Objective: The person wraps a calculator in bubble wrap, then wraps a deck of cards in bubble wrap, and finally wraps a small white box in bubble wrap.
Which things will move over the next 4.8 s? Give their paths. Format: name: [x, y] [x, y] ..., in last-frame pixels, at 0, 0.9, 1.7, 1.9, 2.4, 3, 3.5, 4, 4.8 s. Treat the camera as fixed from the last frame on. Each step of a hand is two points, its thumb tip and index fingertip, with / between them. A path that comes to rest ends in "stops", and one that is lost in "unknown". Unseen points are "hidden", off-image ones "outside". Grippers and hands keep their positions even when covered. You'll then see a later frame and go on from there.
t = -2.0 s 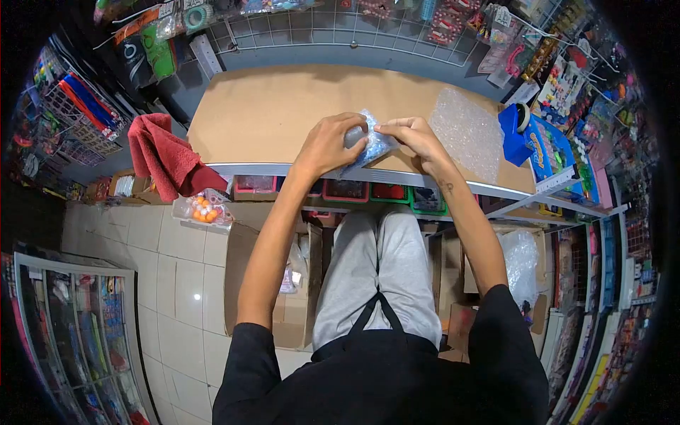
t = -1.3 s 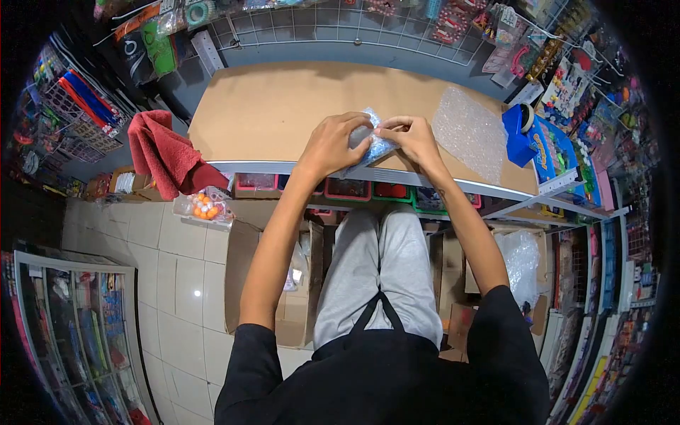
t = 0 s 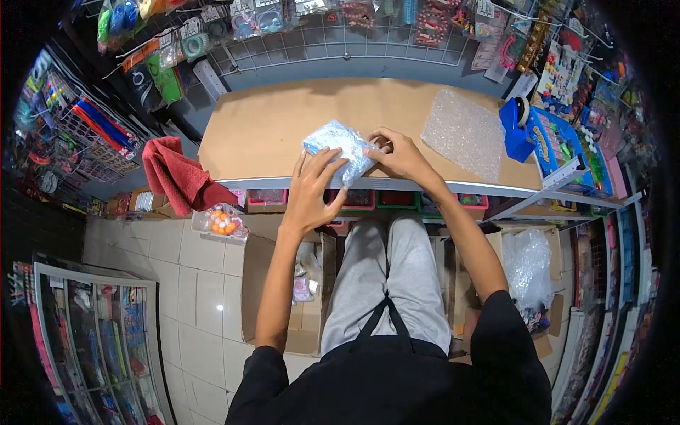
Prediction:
bubble-wrapped calculator box: [340, 150] [345, 155] [296, 261] [289, 301] [308, 310] [312, 310] [312, 310] hidden hidden
left hand: [344, 191]/[346, 160] [345, 187]/[349, 161] [279, 257]/[279, 249] [275, 300]/[276, 297] [301, 304]/[291, 302] [325, 319]/[319, 315] [316, 249]/[312, 241] [456, 168]/[457, 142] [480, 162]/[481, 145]
right hand: [364, 154]/[370, 142] [373, 153]/[362, 135] [307, 260]/[305, 243] [340, 288]/[336, 271] [407, 273]/[405, 265] [401, 266]/[401, 263] [416, 258]/[416, 254] [524, 287]/[532, 283] [509, 343]/[518, 338]

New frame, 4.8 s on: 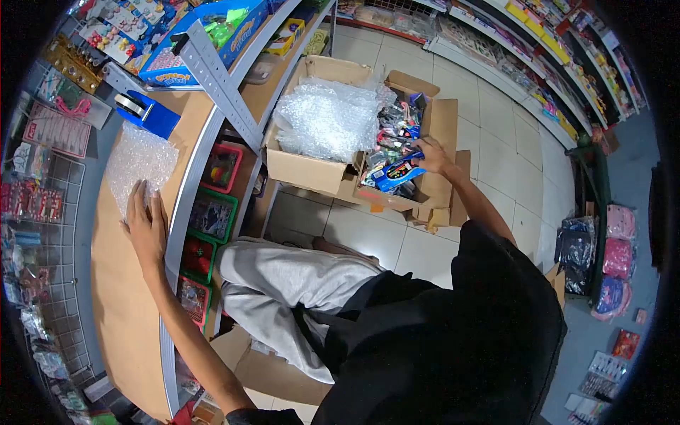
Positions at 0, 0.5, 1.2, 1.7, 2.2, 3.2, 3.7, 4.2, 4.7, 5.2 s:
bubble wrap sheet: [140, 170] [140, 170] [140, 170] [140, 170] [140, 170] [138, 188] [136, 262] [138, 274] stops
stack of playing cards: hidden hidden hidden hidden hidden [402, 141] [186, 219] [122, 274] [117, 275] [118, 267]
flat blue package with white back: [399, 171] [396, 173] [391, 155] [391, 162] stops
left hand: [155, 196]/[143, 183] [155, 196]/[143, 184] [154, 193]/[143, 183] [153, 194]/[142, 184] [154, 197]/[142, 186] [140, 221]/[135, 216] [123, 299]/[117, 286] [132, 304]/[108, 291] [131, 296]/[113, 285] [132, 296]/[110, 284]
right hand: [415, 159]/[415, 145] [392, 155]/[393, 131] [413, 146]/[413, 134] [409, 194]/[408, 186] [407, 195]/[407, 183] [405, 151]/[397, 141] [187, 220]/[174, 198] [126, 280]/[106, 257] [125, 278]/[107, 261] [108, 254]/[109, 248]

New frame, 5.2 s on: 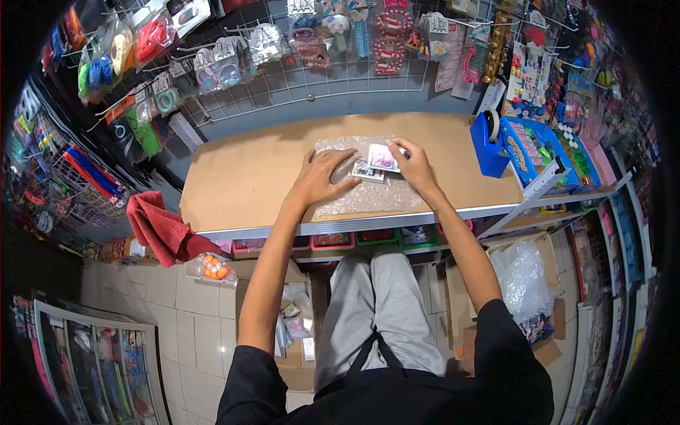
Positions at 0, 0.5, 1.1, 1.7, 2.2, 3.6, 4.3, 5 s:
stack of playing cards: [378, 161] [378, 168] [378, 168] [378, 168] [372, 167] [365, 168] [367, 160] [362, 166]
left hand: [357, 184]/[353, 152] [358, 183]/[359, 156] [354, 181]/[356, 156] [351, 181]/[355, 160] [354, 183]/[353, 156] [347, 187]/[340, 145] [352, 187]/[343, 144] [352, 187]/[347, 155]
right hand: [386, 148]/[385, 146] [449, 229]/[454, 229] [521, 270]/[542, 254] [520, 249]/[534, 233] [381, 181]/[371, 155] [372, 183]/[368, 155] [375, 169]/[375, 145] [372, 183]/[369, 155]

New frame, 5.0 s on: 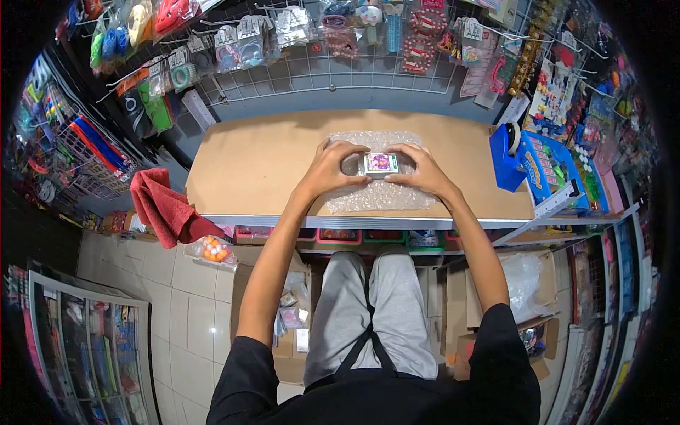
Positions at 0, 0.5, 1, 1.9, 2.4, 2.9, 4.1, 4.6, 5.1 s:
left hand: [367, 184]/[366, 151] [366, 178]/[363, 149] [367, 179]/[362, 150] [369, 174]/[363, 148] [365, 166]/[360, 141] [368, 182]/[363, 144] stops
right hand: [389, 182]/[388, 153] [389, 179]/[390, 147] [389, 178]/[390, 147] [390, 179]/[392, 150] [390, 170]/[389, 147] [385, 163]/[385, 147] [383, 181]/[387, 153] stops

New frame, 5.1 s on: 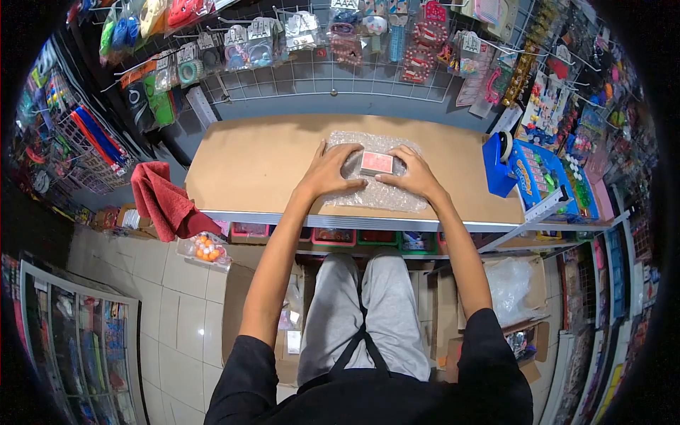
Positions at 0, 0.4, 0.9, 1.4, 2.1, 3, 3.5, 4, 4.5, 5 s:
bubble wrap sheet: [375, 176] [375, 176] [375, 176] [378, 174] [369, 175] [365, 176] [369, 197] stops
stack of playing cards: [377, 164] [377, 163] [378, 163] [381, 158] [398, 143] [394, 190] [374, 179] [375, 185] [381, 183] [381, 182]
left hand: [362, 185]/[359, 148] [360, 179]/[359, 149] [361, 175]/[358, 148] [365, 182]/[354, 149] [358, 193]/[350, 155] [348, 192]/[347, 166] [352, 205]/[352, 168] [369, 204]/[369, 174] [372, 205]/[373, 166] [374, 202]/[371, 163]
right hand: [379, 180]/[388, 156] [380, 180]/[389, 155] [380, 180]/[390, 155] [383, 174]/[395, 152] [392, 156]/[409, 142] [394, 208]/[409, 181] [380, 198]/[387, 169] [381, 204]/[386, 174] [384, 201]/[394, 174] [386, 201]/[393, 174]

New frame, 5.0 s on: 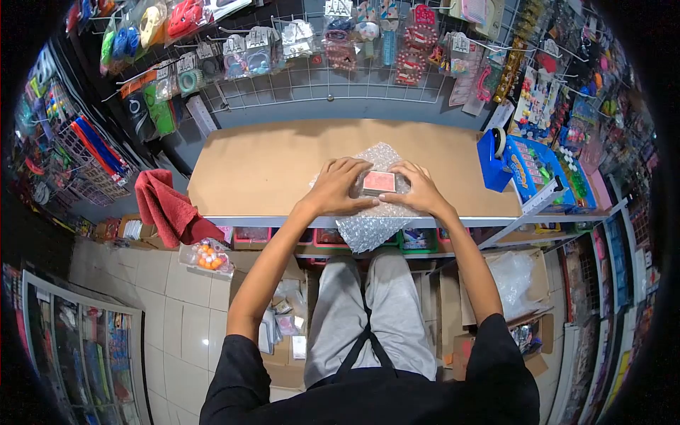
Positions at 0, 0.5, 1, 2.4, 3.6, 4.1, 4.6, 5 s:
bubble wrap sheet: [370, 199] [372, 199] [374, 199] [369, 210] [372, 207] [372, 212] [380, 202] [381, 178]
left hand: [373, 202]/[369, 164] [368, 200]/[369, 170] [368, 200]/[368, 169] [366, 196]/[366, 186] [367, 187]/[374, 171] [372, 197]/[377, 181] [368, 196]/[373, 184] [371, 184]/[369, 174]
right hand: [385, 200]/[391, 174] [386, 201]/[390, 174] [386, 201]/[390, 173] [385, 203]/[387, 194] [386, 190]/[386, 173] [384, 208]/[384, 184] [377, 224]/[375, 213] [383, 162]/[386, 153]

